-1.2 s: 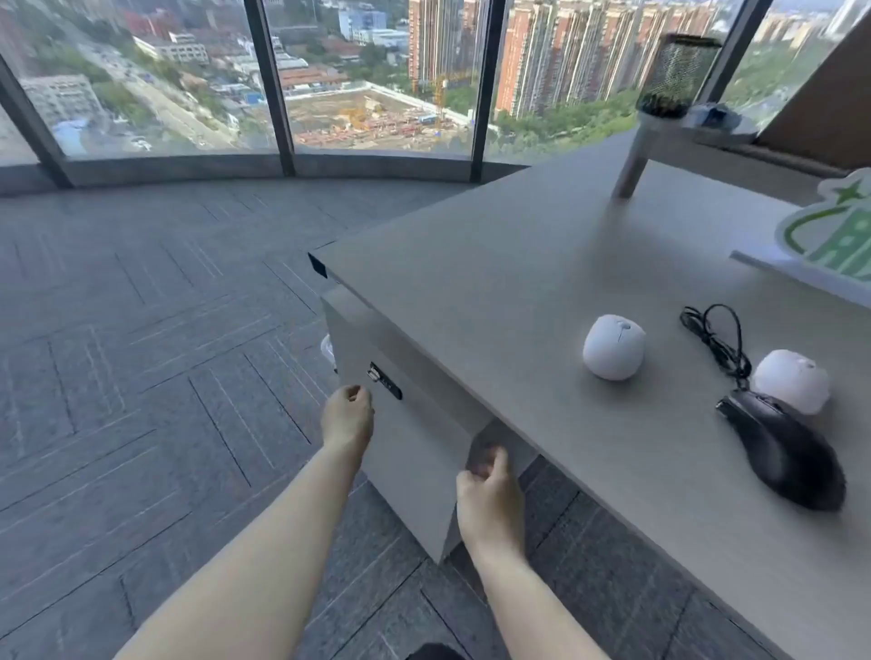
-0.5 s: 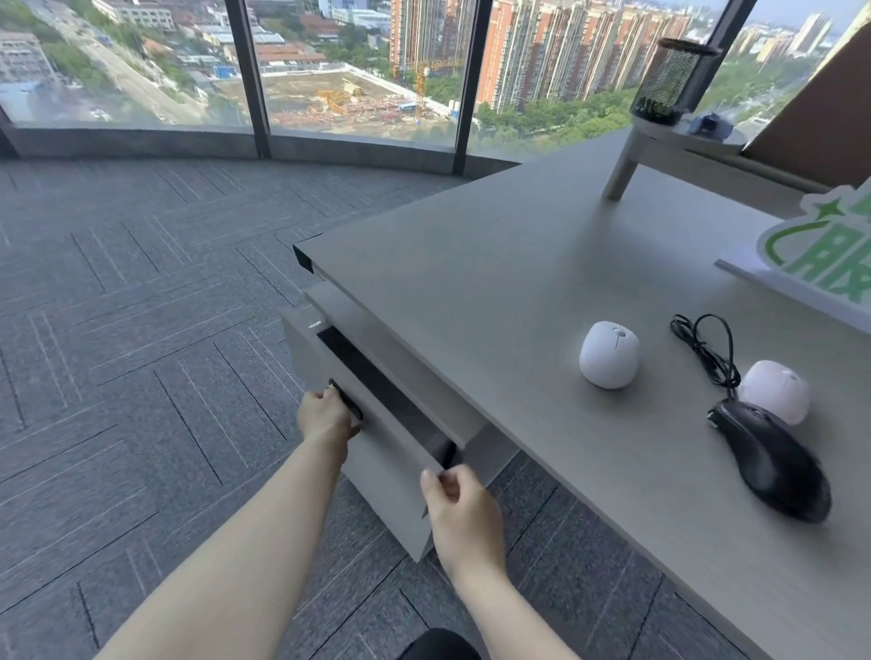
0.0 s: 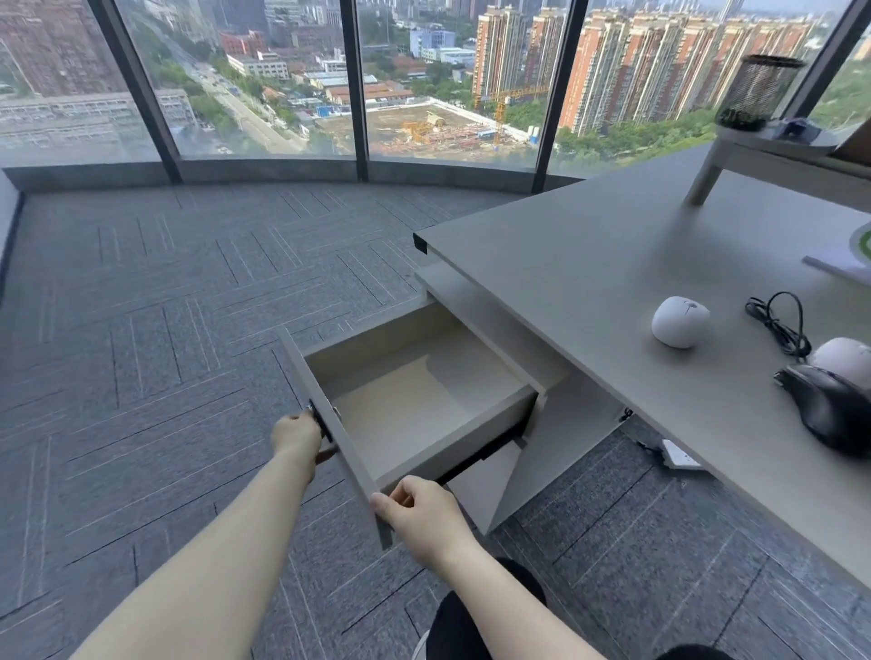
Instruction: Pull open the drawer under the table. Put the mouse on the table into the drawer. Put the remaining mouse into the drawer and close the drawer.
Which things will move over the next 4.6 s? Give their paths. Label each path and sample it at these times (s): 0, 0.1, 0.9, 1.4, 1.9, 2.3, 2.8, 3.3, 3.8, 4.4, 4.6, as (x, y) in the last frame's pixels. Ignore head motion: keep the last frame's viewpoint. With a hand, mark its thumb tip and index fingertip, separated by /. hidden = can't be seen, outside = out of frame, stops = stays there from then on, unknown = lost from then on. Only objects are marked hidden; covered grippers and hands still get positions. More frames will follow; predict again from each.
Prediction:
gray desk drawer: (401, 406) (392, 415) (379, 409) stops
white wireless mouse: (680, 323) (680, 323) (680, 323) (688, 317) (516, 254) (349, 342) (374, 399) (376, 409) stops
black wired mouse: (830, 407) (830, 407) (830, 407) (807, 391) (840, 196) (494, 283) (450, 393) (448, 407) stops
white wireless mouse: (844, 362) (844, 362) (844, 362) (844, 362) (844, 362) (844, 362) (844, 362) (844, 362) (844, 362) (835, 326) (686, 293)
left hand: (310, 411)/(321, 416) (291, 420)/(307, 423) (567, 312)/(561, 297) (705, 335)/(688, 300) (541, 269)/(514, 231) (363, 349)/(338, 330) (391, 400)/(368, 389) (440, 317)/(437, 306) (850, 381)/(809, 332) (854, 345)/(835, 308) (703, 306)/(680, 268)
right hand: (371, 492)/(391, 518) (349, 509)/(371, 532) (734, 364)/(734, 336) (789, 396)/(824, 357) (793, 207)/(856, 141) (480, 293)/(496, 256) (435, 401)/(439, 369) (499, 317)/(491, 302) outside outside outside

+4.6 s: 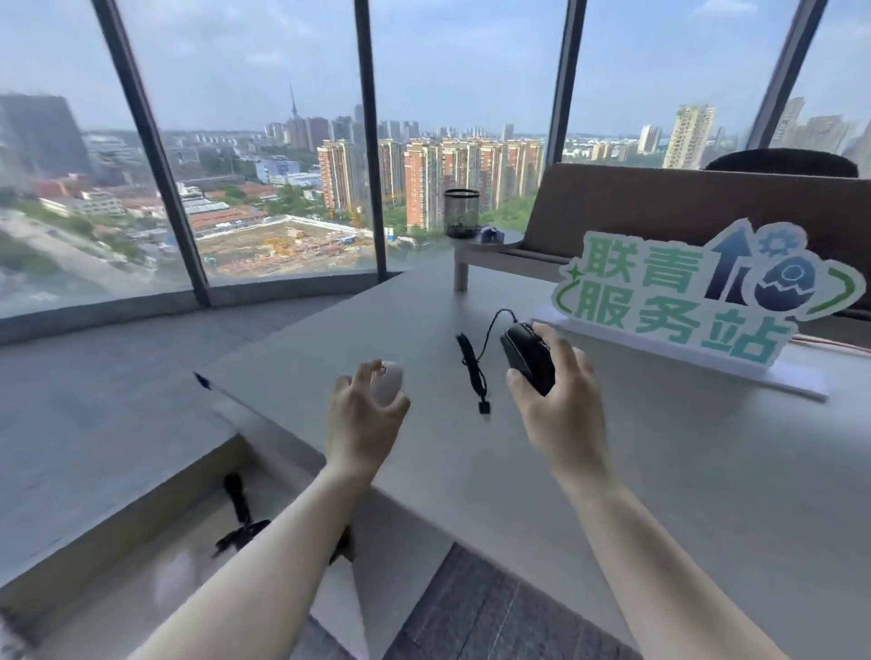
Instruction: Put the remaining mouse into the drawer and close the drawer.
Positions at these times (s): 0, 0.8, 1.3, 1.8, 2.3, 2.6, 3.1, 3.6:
gray desk drawer: (170, 572) (170, 572) (170, 572) (170, 572) (173, 583) (214, 544) (272, 490) (287, 475)
white wireless mouse: (384, 385) (70, 600) (40, 640) outside outside outside hidden hidden
black wired mouse: (529, 358) (158, 575) (161, 595) (117, 639) (117, 639) (117, 639) hidden hidden
left hand: (399, 392)/(381, 364) (99, 604)/(79, 595) (106, 614)/(77, 607) outside outside (118, 624)/(131, 578) (251, 514)/(246, 488) (276, 499)/(273, 471)
right hand: (514, 369)/(531, 322) (162, 588)/(179, 535) (160, 596)/(185, 557) outside outside outside/(204, 652) (295, 536)/(350, 504) (315, 510)/(350, 494)

